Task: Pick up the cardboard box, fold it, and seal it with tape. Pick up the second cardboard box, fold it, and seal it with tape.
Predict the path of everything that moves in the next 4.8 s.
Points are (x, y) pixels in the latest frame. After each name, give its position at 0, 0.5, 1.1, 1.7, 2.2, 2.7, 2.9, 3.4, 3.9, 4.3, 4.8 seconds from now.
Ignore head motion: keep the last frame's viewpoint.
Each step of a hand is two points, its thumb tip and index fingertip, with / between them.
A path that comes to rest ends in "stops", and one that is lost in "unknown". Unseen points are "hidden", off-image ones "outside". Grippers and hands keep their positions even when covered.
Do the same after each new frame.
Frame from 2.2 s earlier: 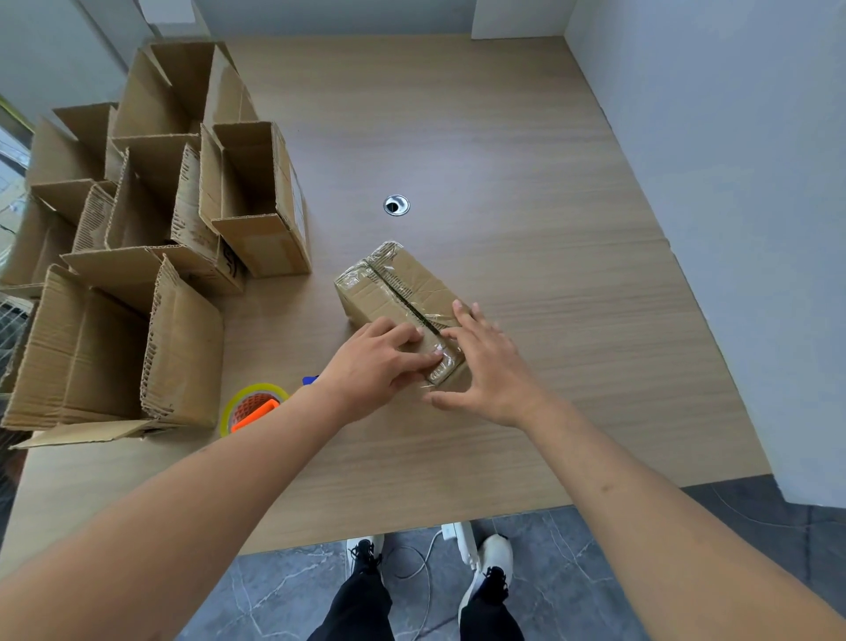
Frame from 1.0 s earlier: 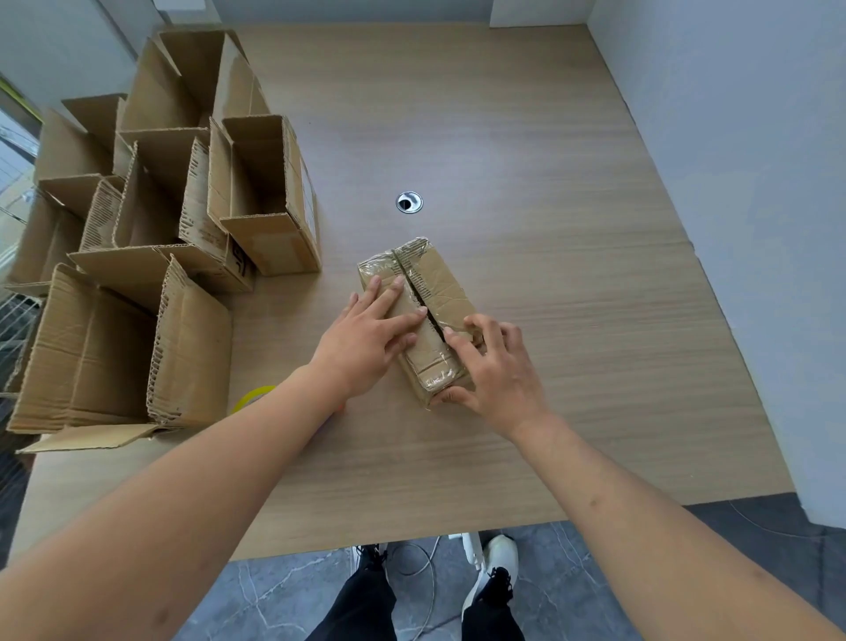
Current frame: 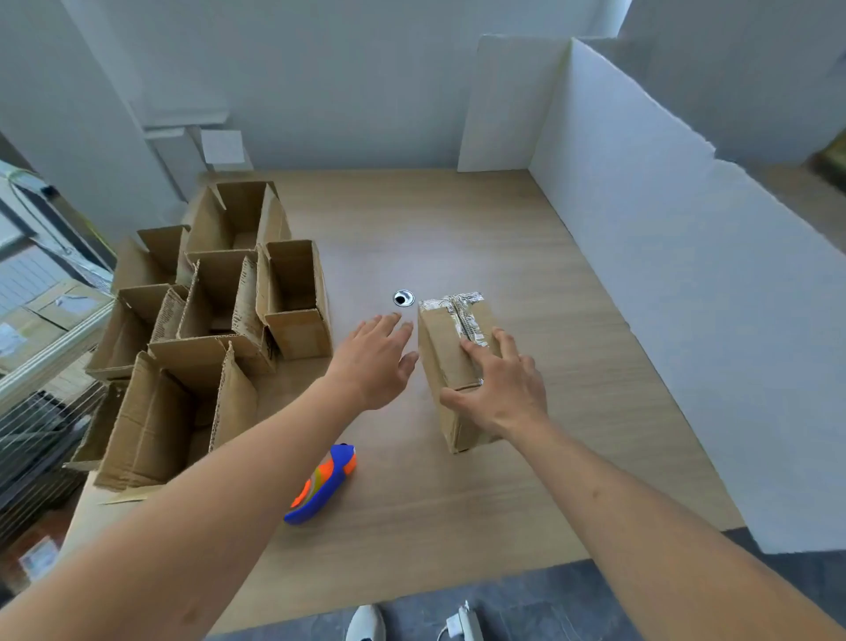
taped cardboard box: (463, 359) (549, 341) (572, 310) (559, 271) (562, 266) (580, 243) (582, 249) stops
left hand: (415, 350)/(408, 317) (549, 348)/(534, 310) (563, 278)/(555, 251) (560, 236)/(550, 221) (563, 244)/(553, 231) (557, 232)/(547, 217) (550, 230)/(539, 214) (508, 287)/(487, 271) (364, 443)/(338, 415) (168, 506)/(158, 468) (132, 455)/(135, 428)
right hand: (441, 392)/(465, 336) (599, 389)/(605, 326) (595, 304)/(610, 268) (579, 255)/(588, 233) (579, 251)/(590, 231) (579, 230)/(577, 221) (573, 229)/(571, 220) (530, 279)/(520, 269) (402, 429)/(394, 406) (212, 474)/(231, 446) (171, 446)/(191, 414)

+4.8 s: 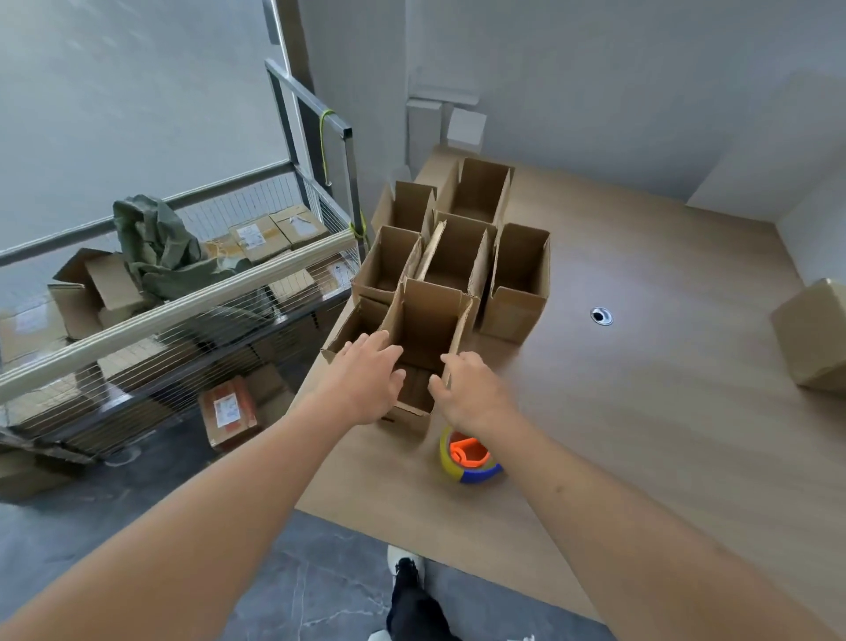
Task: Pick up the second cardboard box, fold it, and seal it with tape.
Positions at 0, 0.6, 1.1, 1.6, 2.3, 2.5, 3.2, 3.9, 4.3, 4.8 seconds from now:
ribbed cardboard box with white label: (423, 346) (416, 343) (480, 322) (637, 387) (646, 472) (643, 471) (634, 476) (610, 461) (538, 462) (487, 456)
blue and orange tape dispenser: (471, 457) (471, 457) (471, 457) (471, 457) (471, 457) (471, 457) (471, 457) (489, 438) (499, 388) (475, 400)
left hand: (403, 367)/(401, 345) (380, 344)/(389, 314) (437, 309)/(427, 250) (602, 343)/(590, 335) (606, 445)/(584, 448) (622, 464)/(599, 455) (625, 473)/(594, 435) (496, 467)/(500, 408) (488, 424)/(512, 365) (444, 420)/(497, 395)
right hand: (431, 371)/(442, 352) (437, 384)/(447, 333) (541, 367)/(560, 298) (760, 419)/(732, 347) (722, 450)/(725, 451) (721, 446)/(719, 448) (662, 478)/(670, 445) (643, 467)/(642, 433) (564, 459)/(560, 426) (533, 428)/(528, 410)

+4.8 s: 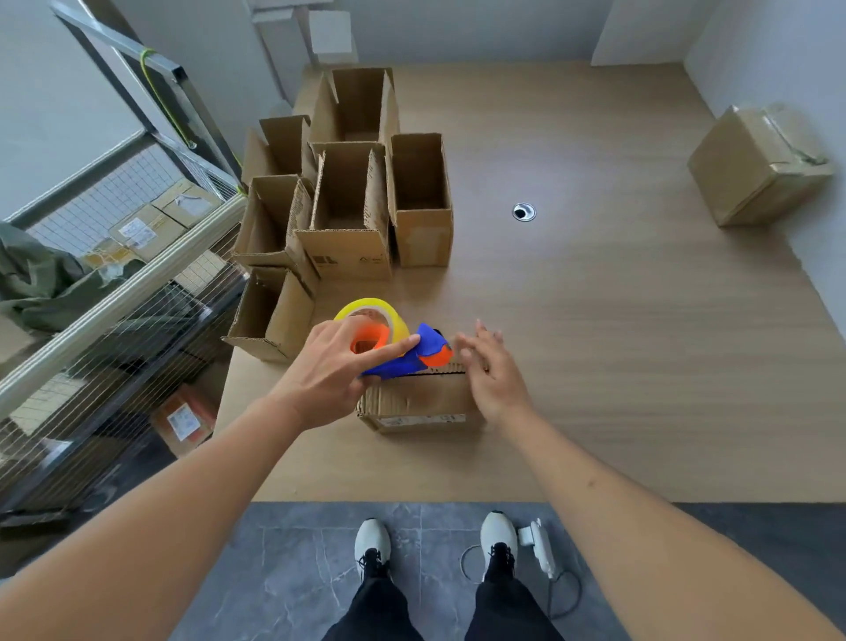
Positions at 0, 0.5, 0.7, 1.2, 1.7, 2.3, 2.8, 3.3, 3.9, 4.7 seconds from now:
blue and orange tape dispenser: (391, 342) (399, 351) (400, 352) (391, 368) (395, 372) (363, 372) (368, 372) (375, 370) (377, 370) (301, 383)
left hand: (366, 373)/(409, 331) (372, 377)/(422, 344) (373, 378)/(425, 346) (372, 400)/(410, 360) (372, 403)/(419, 367) (363, 392)/(390, 357) (367, 393)/(397, 361) (370, 395)/(405, 364) (379, 395)/(407, 363) (308, 377)/(339, 351)
right hand: (463, 351)/(456, 334) (454, 352)/(446, 345) (450, 352)/(443, 352) (452, 360)/(446, 358) (456, 373)/(452, 369) (472, 362)/(468, 366) (539, 368)/(536, 374) (520, 369)/(524, 379) (518, 367)/(524, 344) (446, 364)/(458, 326)

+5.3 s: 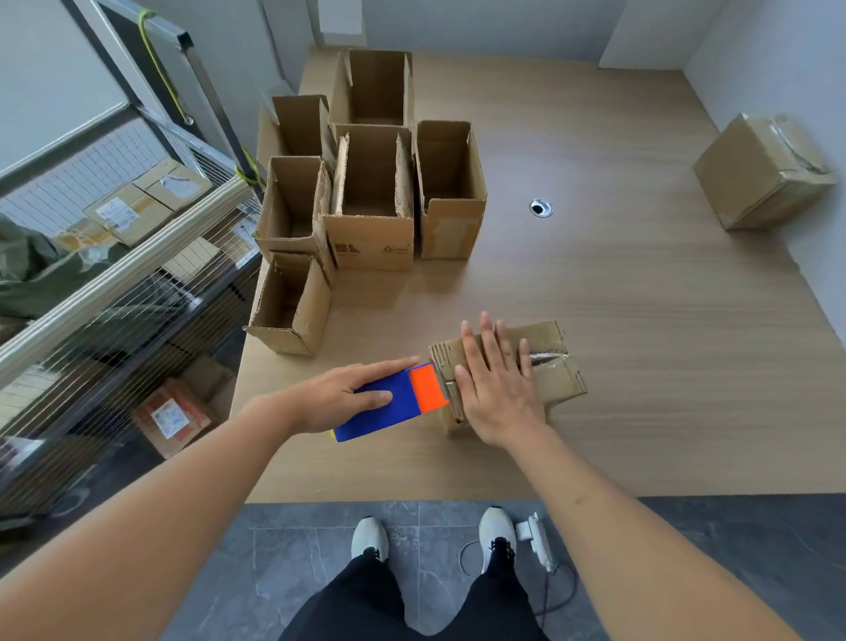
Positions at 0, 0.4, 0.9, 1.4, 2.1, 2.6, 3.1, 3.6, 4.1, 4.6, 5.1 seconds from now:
ribbed cardboard box with white label: (506, 374) (503, 374) (504, 372) (501, 348) (503, 354) (503, 354) (503, 354) (513, 340) (509, 339) (509, 341) (517, 348)
blue and orange tape dispenser: (386, 402) (357, 411) (363, 414) (381, 386) (439, 388) (401, 407) (413, 393) (438, 406) (423, 410) (411, 376) (413, 352)
left hand: (391, 392)/(419, 361) (360, 401)/(394, 372) (378, 394)/(403, 366) (376, 394)/(405, 338) (422, 397)/(471, 344) (396, 397)/(442, 365) (413, 381)/(453, 361) (432, 396)/(470, 366) (433, 390)/(444, 376) (416, 364)/(432, 336) (408, 358)/(434, 304)
right hand: (463, 366)/(472, 322) (464, 365)/(470, 322) (439, 383)/(463, 325) (466, 414)/(441, 359) (481, 358)/(474, 353) (552, 394)/(550, 400) (540, 389)/(531, 383) (511, 373)/(515, 337) (507, 373)/(510, 334) (477, 373)/(505, 338) (513, 353)/(509, 332)

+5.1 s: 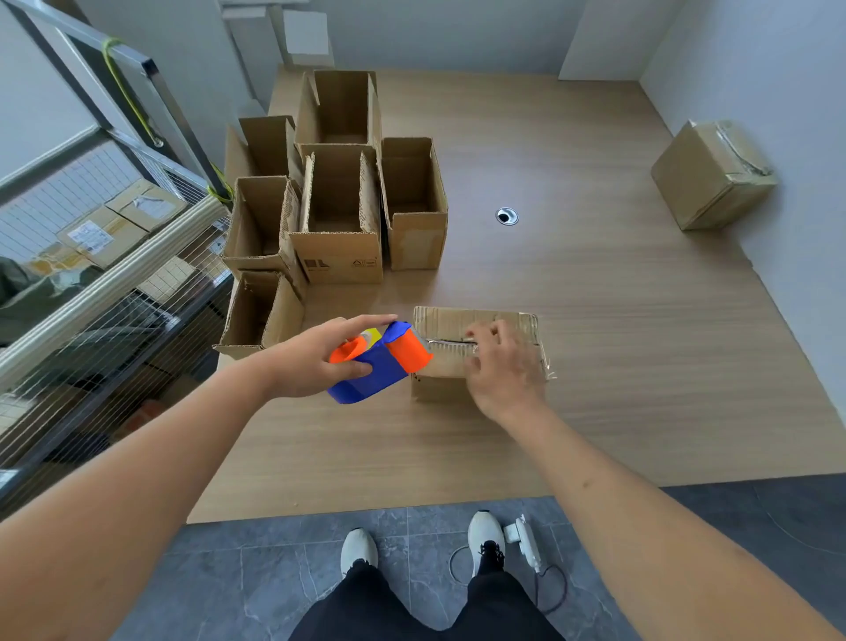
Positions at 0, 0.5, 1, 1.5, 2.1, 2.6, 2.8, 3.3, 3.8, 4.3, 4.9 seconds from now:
ribbed cardboard box with white label: (478, 353) (467, 338) (444, 343) (447, 350) (447, 350) (447, 350) (447, 350) (451, 340) stops
blue and orange tape dispenser: (375, 361) (366, 366) (366, 377) (378, 395) (396, 431) (352, 414) (357, 411) (383, 408) (361, 420) (335, 429) (347, 403)
left hand: (372, 368)/(394, 315) (350, 386)/(385, 334) (347, 401)/(384, 346) (355, 417)/(398, 366) (385, 430)/(424, 390) (349, 399)/(386, 369) (358, 396)/(392, 371) (384, 393)/(412, 367) (359, 403)/(385, 375) (342, 405)/(358, 389) (371, 406)/(366, 369)
right hand: (475, 357)/(471, 337) (414, 376)/(441, 326) (468, 398)/(435, 344) (415, 383)/(416, 385) (442, 399)/(437, 399) (504, 384)/(503, 389) (497, 385)/(495, 393) (483, 357)/(485, 325) (446, 378)/(449, 339) (444, 377)/(448, 339) (428, 383)/(447, 338)

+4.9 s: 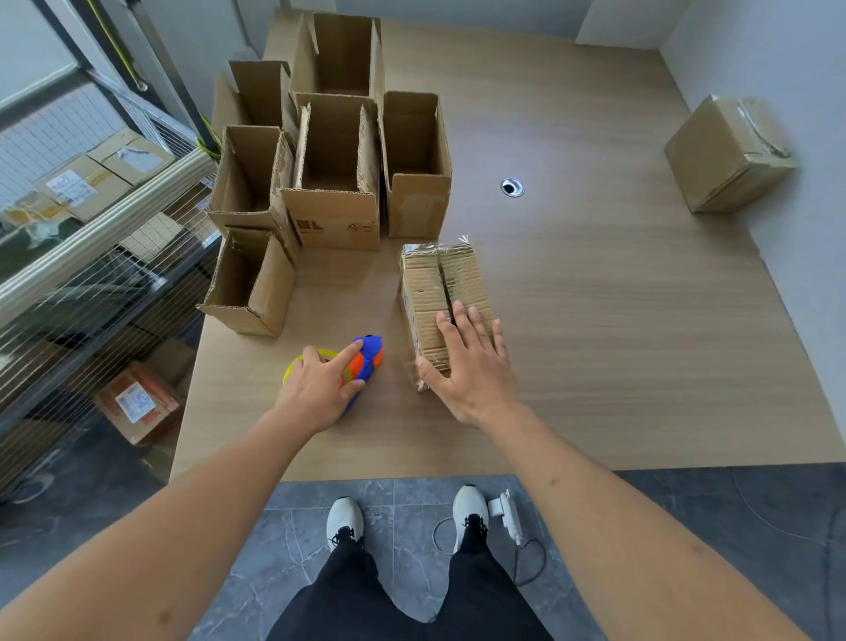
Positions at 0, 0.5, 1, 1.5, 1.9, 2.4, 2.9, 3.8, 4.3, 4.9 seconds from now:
ribbed cardboard box with white label: (446, 312) (445, 309) (444, 315) (452, 315) (452, 313) (450, 317) (453, 318) (459, 319) (463, 310) (454, 313)
left hand: (362, 376)/(358, 338) (367, 350)/(371, 312) (391, 347)/(405, 319) (444, 384)/(442, 344) (437, 382)/(440, 343) (435, 385)/(439, 338) (428, 383)/(444, 341) (477, 380)/(489, 348) (490, 369)/(497, 338) (441, 386)/(453, 322)
right hand: (422, 355)/(444, 309) (418, 363)/(447, 316) (413, 400)/(449, 306) (466, 380)/(461, 325) (466, 379)/(457, 332) (477, 383)/(466, 340) (490, 381)/(472, 341) (505, 372)/(508, 368) (509, 378)/(514, 349) (505, 363)/(489, 337)

